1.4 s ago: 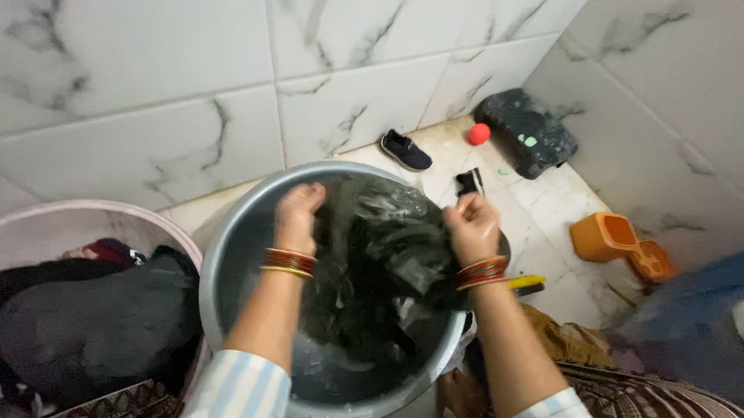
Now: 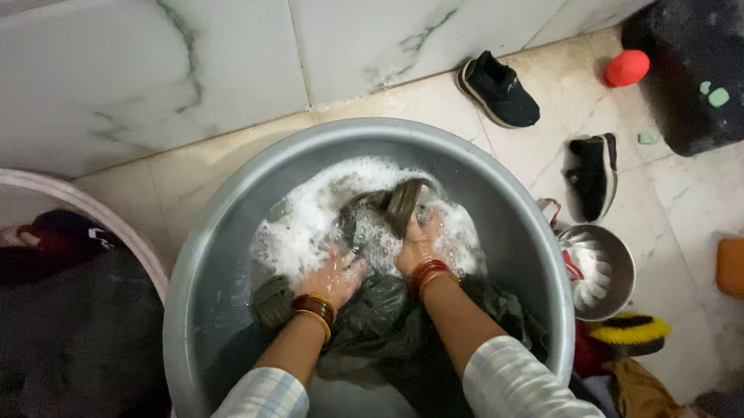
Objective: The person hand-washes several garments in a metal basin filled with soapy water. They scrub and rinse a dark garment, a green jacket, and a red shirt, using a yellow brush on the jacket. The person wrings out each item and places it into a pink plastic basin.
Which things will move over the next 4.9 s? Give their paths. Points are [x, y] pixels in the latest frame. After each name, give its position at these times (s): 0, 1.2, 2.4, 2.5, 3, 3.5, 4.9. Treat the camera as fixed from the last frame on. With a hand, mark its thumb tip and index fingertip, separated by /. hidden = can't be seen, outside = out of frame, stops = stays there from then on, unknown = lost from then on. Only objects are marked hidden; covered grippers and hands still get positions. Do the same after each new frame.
dark olive green garment: [384, 296] [302, 313] [369, 333] [364, 330] [372, 273] [368, 271] outside
left hand: [361, 272]/[337, 252] [170, 217]/[180, 233] [345, 304]/[310, 262] [353, 312]/[316, 265] [364, 260]/[338, 239] [336, 249]/[329, 219] [50, 398]/[134, 368]
right hand: [392, 240]/[408, 207] [314, 310]/[317, 317] [398, 275]/[435, 225] [370, 275]/[406, 228] [371, 231]/[380, 201] [360, 242]/[406, 193] outside

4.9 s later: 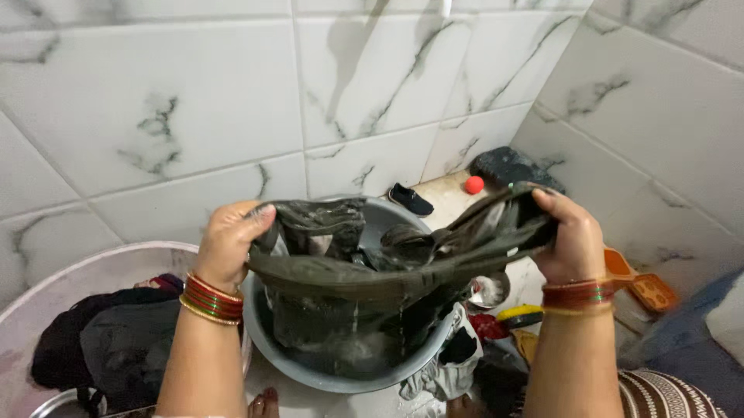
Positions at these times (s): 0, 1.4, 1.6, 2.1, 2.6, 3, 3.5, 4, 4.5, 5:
dark olive green garment: [366, 284] [340, 266] [351, 266] [350, 310] [355, 317] [348, 308] [357, 314] [361, 316] [356, 316] [361, 337]
left hand: [265, 210]/[274, 221] [334, 270]/[321, 263] [335, 268]/[316, 263] [347, 339]/[320, 340] [304, 282]/[295, 288] [245, 181]/[254, 191] [350, 303]/[324, 280] [349, 317]/[329, 308] [345, 309]/[327, 302] [336, 314]/[317, 308]
right hand: [540, 193]/[519, 190] [345, 258]/[358, 228] [341, 305]/[354, 266] [397, 335]/[377, 324] [420, 315]/[404, 305] [445, 292]/[426, 272] [375, 297]/[398, 274] [361, 306]/[372, 294] [363, 308]/[377, 289] [416, 335]/[421, 332]

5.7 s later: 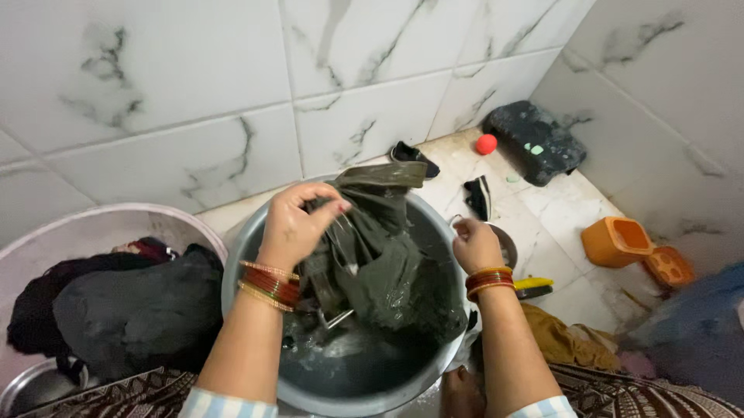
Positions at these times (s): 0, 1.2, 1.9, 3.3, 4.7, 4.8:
dark olive green garment: [378, 261] [344, 263] [322, 319] [366, 266] [360, 311] [360, 311]
left hand: [340, 211]/[338, 208] [347, 257]/[322, 249] [271, 249]/[277, 241] [354, 280]/[337, 267] [348, 259]/[345, 255] [351, 262]/[344, 257]
right hand: [458, 236]/[456, 229] [377, 293]/[376, 279] [342, 294]/[342, 300] [350, 258]/[357, 230] [443, 281]/[448, 261] [419, 280]/[429, 256]

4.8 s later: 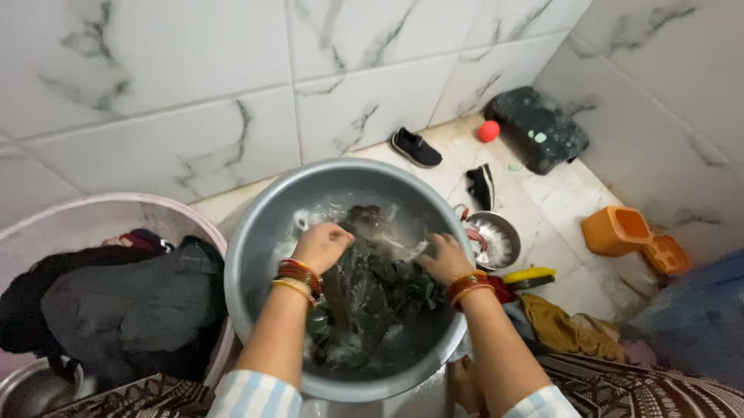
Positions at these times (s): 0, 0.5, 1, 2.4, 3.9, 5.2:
dark olive green garment: [366, 290] [354, 263] [350, 231] [362, 276] [344, 253] [340, 304]
left hand: [353, 241]/[345, 236] [365, 265]/[341, 248] [358, 223]/[333, 210] [337, 208]/[332, 209] [364, 247]/[315, 120] [366, 233]/[364, 180]
right hand: [421, 261]/[431, 237] [360, 288]/[378, 259] [359, 248]/[368, 233] [409, 307]/[413, 272] [387, 135]/[372, 64] [353, 166]/[338, 118]

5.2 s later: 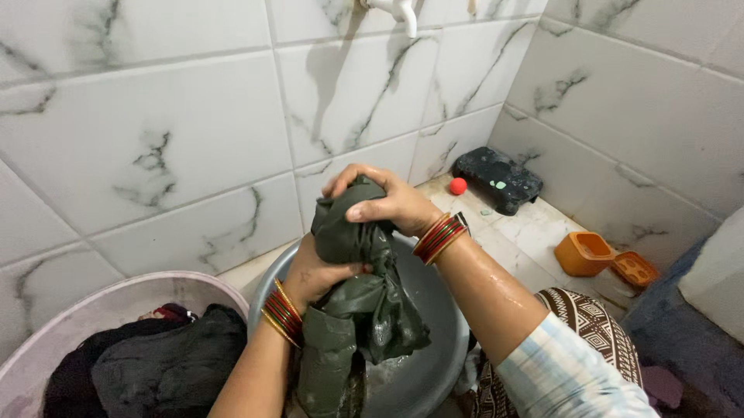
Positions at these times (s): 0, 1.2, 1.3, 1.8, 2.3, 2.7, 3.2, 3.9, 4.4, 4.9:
dark olive green garment: [355, 279] [325, 254] [325, 250] [348, 269] [373, 238] [355, 234] [348, 221] [348, 221] [318, 194] [336, 205]
left hand: [365, 267]/[359, 234] [333, 223]/[298, 205] [338, 227]/[308, 203] [338, 235]/[340, 220] [369, 286]/[337, 227] [357, 261]/[350, 242] [345, 232]/[339, 220] [341, 230]/[335, 220] [298, 207]/[294, 197] [317, 213]/[310, 203]
right hand: [352, 217]/[339, 194] [336, 298]/[357, 213] [339, 298]/[356, 214] [373, 275]/[354, 237] [404, 240]/[398, 214] [393, 223]/[387, 230] [392, 205]/[362, 202] [390, 202]/[363, 204] [348, 239]/[338, 217] [333, 246]/[329, 225]

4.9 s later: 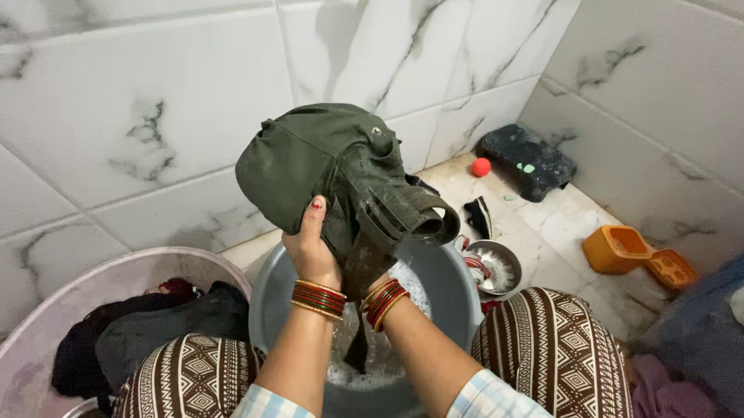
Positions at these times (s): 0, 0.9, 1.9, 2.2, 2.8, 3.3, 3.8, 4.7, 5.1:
dark olive green garment: [339, 192] [326, 200] [299, 181] [331, 184] [341, 193] [332, 195] [310, 213] [238, 256] [57, 296]
left hand: [315, 203]/[309, 189] [302, 214]/[297, 204] [275, 205]/[274, 190] [313, 205]/[312, 196] [330, 209]/[327, 200] [318, 215]/[314, 203] [283, 227]/[281, 216] [190, 265]/[189, 257] [55, 296]/[51, 287]
right hand: [336, 235]/[333, 210] [329, 247]/[336, 225] [344, 219]/[325, 214] [352, 225]/[335, 208] [344, 236]/[339, 215] [332, 243]/[324, 224] [339, 242]/[316, 234] [279, 288]/[273, 271] [244, 304]/[244, 296]

